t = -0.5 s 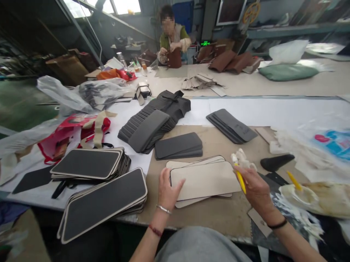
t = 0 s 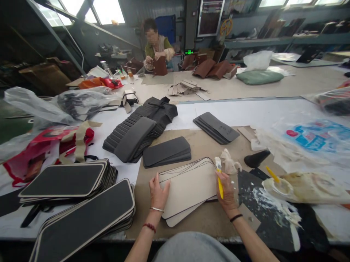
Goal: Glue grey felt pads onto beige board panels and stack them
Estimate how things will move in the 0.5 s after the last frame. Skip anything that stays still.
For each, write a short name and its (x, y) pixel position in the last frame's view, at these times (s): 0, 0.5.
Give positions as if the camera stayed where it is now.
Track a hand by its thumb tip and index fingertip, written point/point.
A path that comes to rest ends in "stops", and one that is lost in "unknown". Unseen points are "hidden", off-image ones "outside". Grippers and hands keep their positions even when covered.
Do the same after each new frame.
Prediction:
left hand: (167, 180)/(157, 173) (183, 218)/(183, 189)

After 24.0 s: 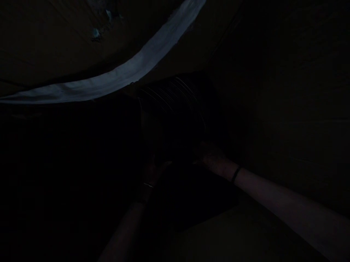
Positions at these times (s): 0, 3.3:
right hand: (194, 160)/(191, 152) (196, 231)/(187, 219)

